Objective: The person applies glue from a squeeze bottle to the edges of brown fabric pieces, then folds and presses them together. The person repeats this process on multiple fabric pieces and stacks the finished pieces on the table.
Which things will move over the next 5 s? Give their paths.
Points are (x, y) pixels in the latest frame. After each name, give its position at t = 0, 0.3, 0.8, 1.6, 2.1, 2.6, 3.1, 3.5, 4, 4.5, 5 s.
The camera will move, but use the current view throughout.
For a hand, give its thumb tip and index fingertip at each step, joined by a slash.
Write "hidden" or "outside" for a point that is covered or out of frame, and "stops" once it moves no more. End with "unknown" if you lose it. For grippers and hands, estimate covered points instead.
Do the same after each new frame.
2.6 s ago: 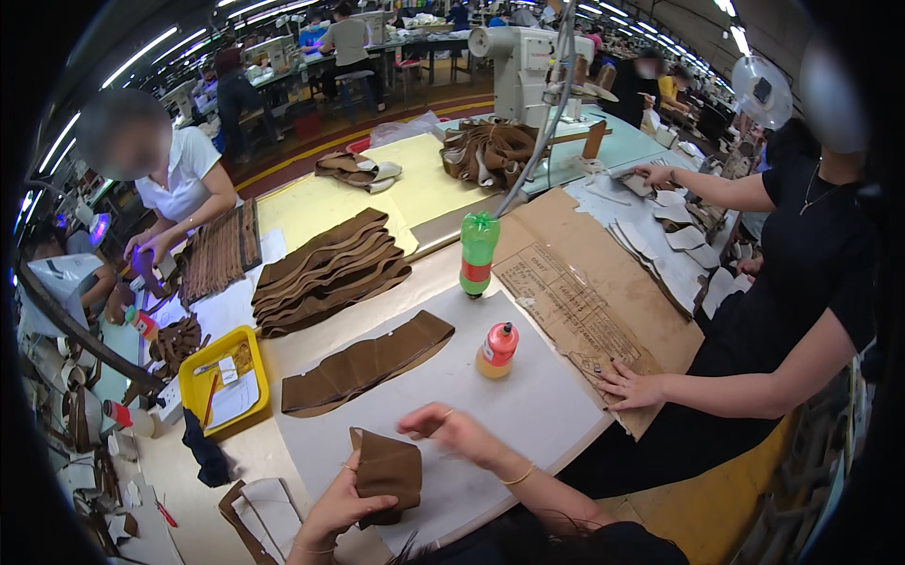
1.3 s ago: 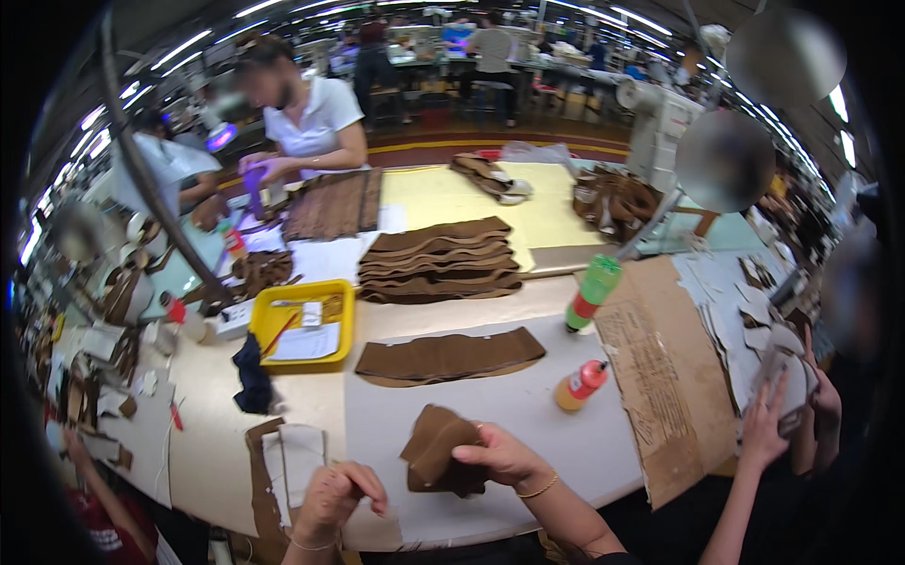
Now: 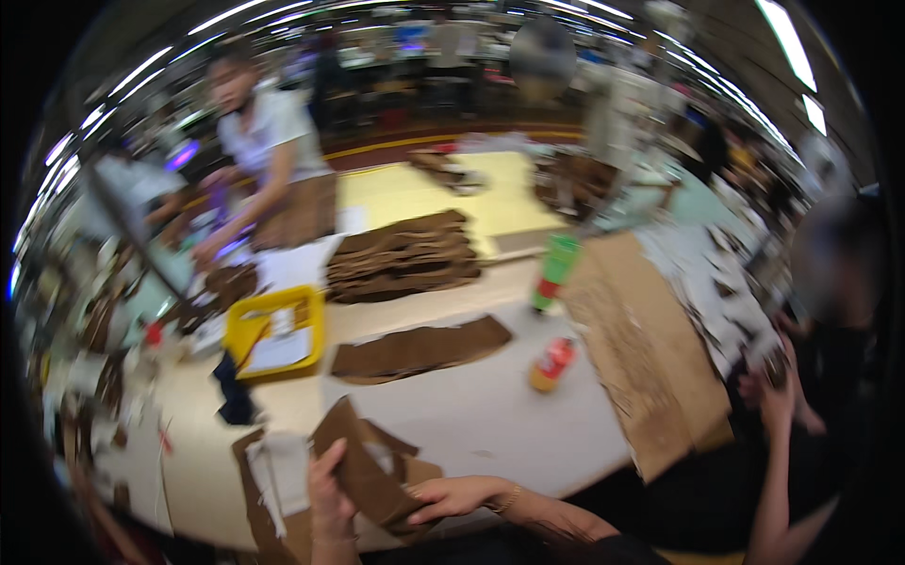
glue squeeze bottle with red top: (552, 364) (552, 364) (558, 362) (516, 349) (499, 349) (496, 351) (496, 361) (511, 353) (470, 340) (479, 372) (520, 337)
brown stitched fabric piece: (371, 469) (385, 463) (429, 465) (426, 451) (422, 448) (421, 447) (417, 445) (412, 442) (405, 443) (397, 443) (387, 437)
left hand: (335, 442)/(342, 428) (349, 453)/(358, 425) (442, 489)/(427, 446) (447, 466)/(432, 427) (446, 465)/(432, 426) (448, 465)/(435, 428) (444, 464)/(431, 427) (435, 462)/(421, 424) (430, 463)/(416, 425) (422, 461)/(409, 422) (422, 468)/(405, 431)
right hand: (413, 523)/(390, 512) (489, 453)/(450, 441) (579, 365)/(540, 351) (520, 395)/(505, 326) (497, 395)/(488, 326) (491, 395)/(484, 333) (500, 405)/(483, 342) (531, 380)/(493, 338) (475, 373)/(454, 324) (489, 411)/(459, 358) (572, 339)/(492, 322)

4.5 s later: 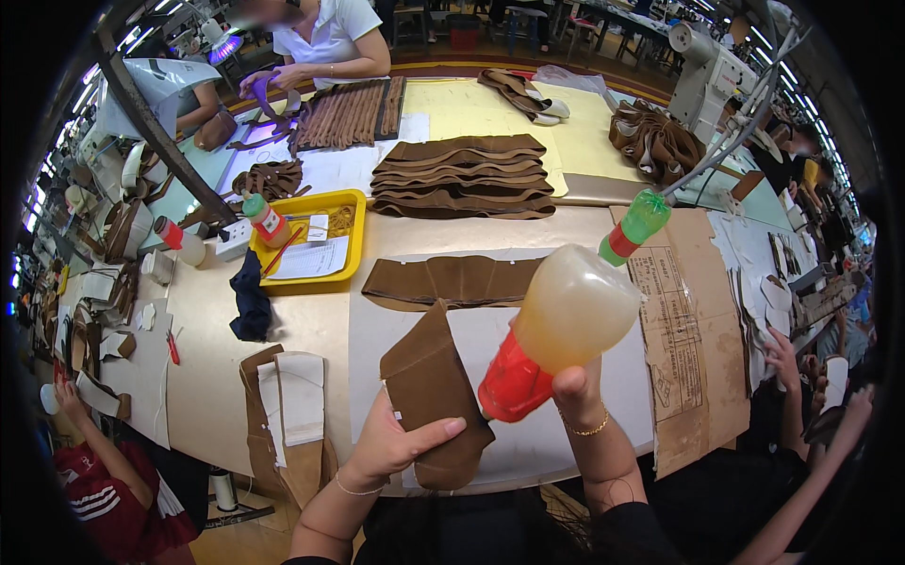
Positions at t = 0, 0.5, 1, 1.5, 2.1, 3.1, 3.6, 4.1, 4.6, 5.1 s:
glue squeeze bottle with red top: (560, 331) (615, 297) (564, 260) (565, 290) (633, 277) (583, 287) (587, 319) (644, 306) (601, 240) (574, 258)
brown stitched fabric piece: (436, 395) (424, 386) (442, 403) (436, 399) (429, 389) (430, 408) (425, 399) (421, 375) (420, 405) (420, 410)
left hand: (462, 422)/(452, 371) (459, 429)/(446, 381) (471, 457)/(460, 380) (468, 453)/(462, 382) (462, 444)/(451, 387) (454, 470)/(458, 386) (450, 460)/(451, 390) (429, 456)/(419, 362) (448, 462)/(433, 369) (445, 472)/(439, 379)
right hand: (569, 386)/(529, 304) (677, 318)/(578, 270) (547, 333)/(530, 230) (553, 361)/(526, 258) (693, 315)/(587, 242) (606, 350)/(541, 242) (620, 381)/(539, 286) (724, 333)/(602, 264) (634, 289)/(572, 194) (587, 317)/(541, 209)

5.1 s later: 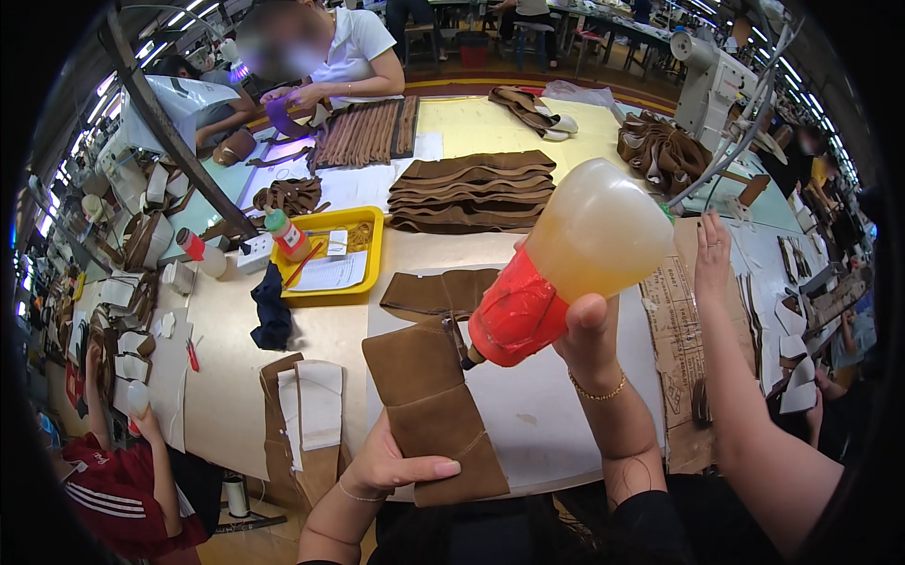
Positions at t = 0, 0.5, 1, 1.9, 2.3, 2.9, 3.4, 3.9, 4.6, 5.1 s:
glue squeeze bottle with red top: (571, 263) (568, 270) (582, 311) (584, 277) (579, 288) (575, 308) (614, 358) (591, 268) (579, 274) (580, 350)
left hand: (455, 468)/(451, 381) (451, 471)/(453, 388) (440, 460)/(442, 385) (451, 437)/(451, 380) (450, 433)/(452, 374) (444, 429)/(446, 371) (450, 435)/(444, 374) (471, 461)/(453, 381) (469, 455)/(456, 383) (464, 447)/(450, 377)
right hand: (581, 313)/(543, 220) (578, 320)/(536, 242) (642, 347)/(535, 281) (587, 325)/(563, 246) (573, 351)/(555, 259) (561, 382)/(546, 278) (668, 419)/(568, 332) (611, 317)/(566, 231) (568, 350)/(550, 246) (604, 406)/(541, 311)

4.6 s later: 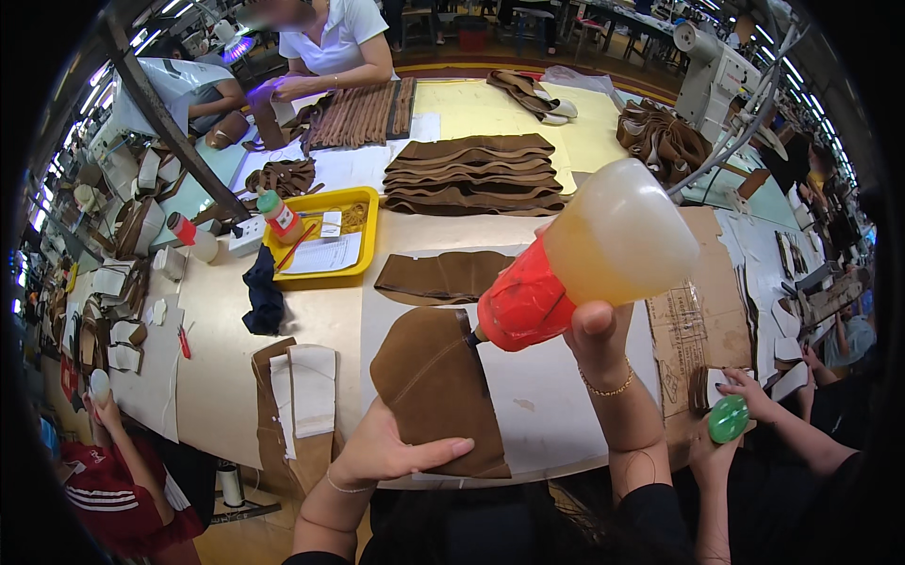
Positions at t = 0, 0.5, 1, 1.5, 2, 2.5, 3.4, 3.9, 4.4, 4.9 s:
glue squeeze bottle with red top: (588, 256) (588, 335) (610, 255) (581, 294) (585, 269) (574, 316) (623, 354) stops
brown stitched fabric piece: (438, 393) (433, 386) (443, 395) (437, 393) (435, 389) (432, 386) (313, 383) (342, 403) (421, 358) (443, 389)
left hand: (469, 443)/(456, 368) (465, 435)/(450, 362) (473, 448)/(450, 355) (465, 450)/(444, 352) (468, 447)/(447, 350) (466, 438)/(440, 346) (249, 333)/(300, 313) (235, 366)/(295, 329) (288, 393)/(295, 385) (362, 384)/(357, 368)
right hand: (579, 334)/(556, 227) (615, 394)/(545, 294) (631, 311)/(573, 211) (589, 372)/(538, 257) (599, 334)/(546, 232) (584, 401)/(524, 279) (640, 352)/(620, 345) (445, 406)/(445, 356) (556, 308)/(568, 306) (548, 378)/(544, 355)

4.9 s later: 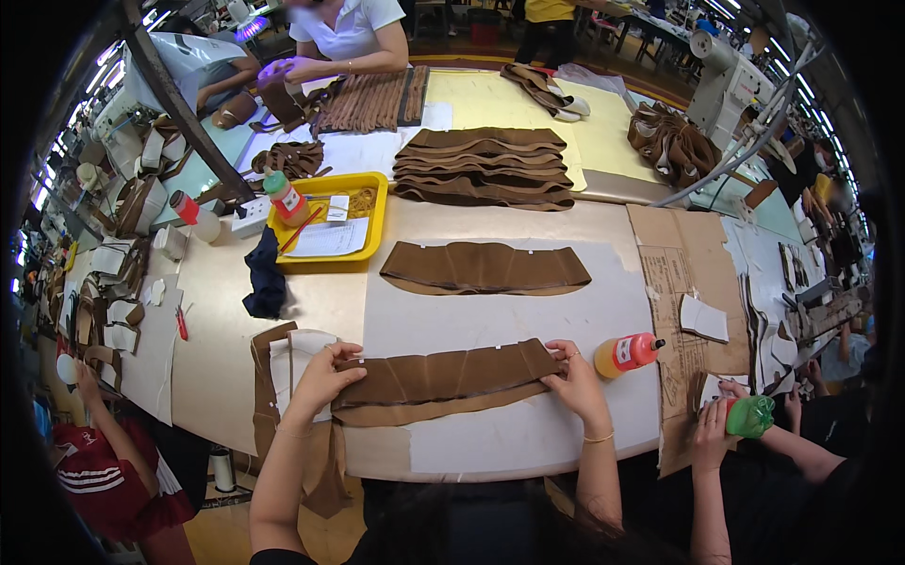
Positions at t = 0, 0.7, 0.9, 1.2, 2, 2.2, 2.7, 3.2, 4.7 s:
brown stitched fabric piece: (445, 380) (443, 353) (466, 276) (488, 242) (489, 250) stops
white-lined brown fabric piece: (300, 370) (300, 370) (300, 370) (300, 370) (300, 370) (300, 370) (310, 375) (328, 407) hidden
left hand: (363, 372)/(358, 355) (337, 365)/(324, 355) (354, 288)/(340, 273) (397, 233)/(382, 223) (372, 242)/(363, 232) (293, 271)/(289, 292) (305, 378)/(287, 373) (290, 405)/(312, 364) (329, 421)/(375, 379)
right hand: (551, 374)/(549, 350) (563, 318)/(567, 311) (598, 257)/(603, 250) (601, 236)/(605, 230) (580, 239)/(591, 226) (540, 268)/(546, 252) (400, 383)/(397, 372) (370, 391)/(368, 341) (488, 395)/(462, 392)

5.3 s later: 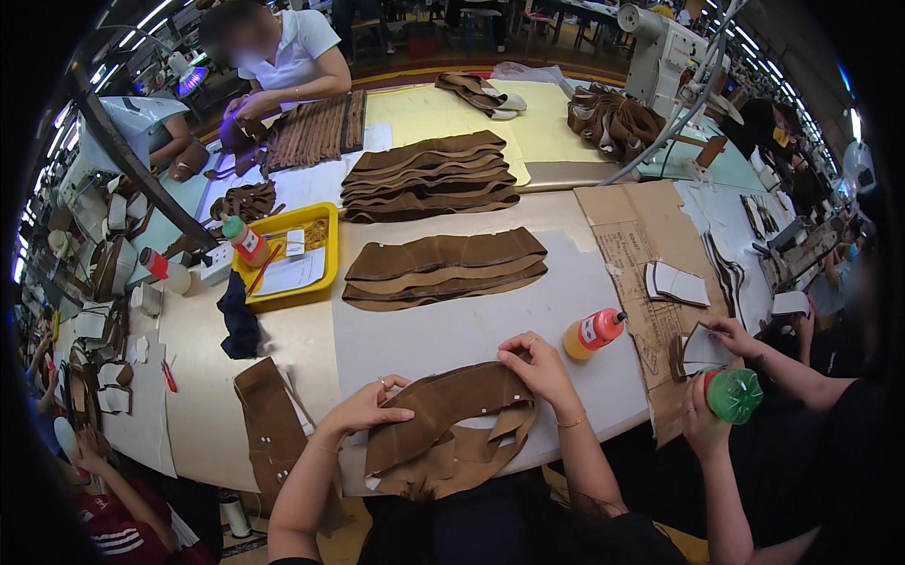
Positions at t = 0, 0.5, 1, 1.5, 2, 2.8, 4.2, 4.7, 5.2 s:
glue squeeze bottle with red top: (593, 333) (593, 333) (593, 333) (593, 333) (593, 333) (593, 333) (585, 289) (549, 279) (523, 276)
brown stitched fabric piece: (460, 459) (460, 459) (460, 459) (460, 459) (409, 444) (254, 473) (444, 411) (436, 387) (431, 384)
brown stitched fabric piece: (445, 403) (432, 410) (451, 421) (435, 401) (436, 402) (440, 403) (504, 417) stops
left hand: (415, 416)/(416, 393) (400, 416)/(397, 404) (380, 420)/(377, 410) (334, 357)/(337, 373) (381, 412)/(378, 409) (182, 467)/(197, 420) (427, 393)/(439, 370) (456, 403)/(439, 357) (457, 406)/(441, 355)
right hand: (504, 354)/(507, 351) (452, 379)/(451, 363) (499, 405)/(474, 395) (488, 403)/(485, 404) (482, 408)/(497, 411) (503, 401)/(501, 397) (602, 325)/(568, 259) (569, 318)/(534, 248) (520, 330)/(501, 255)

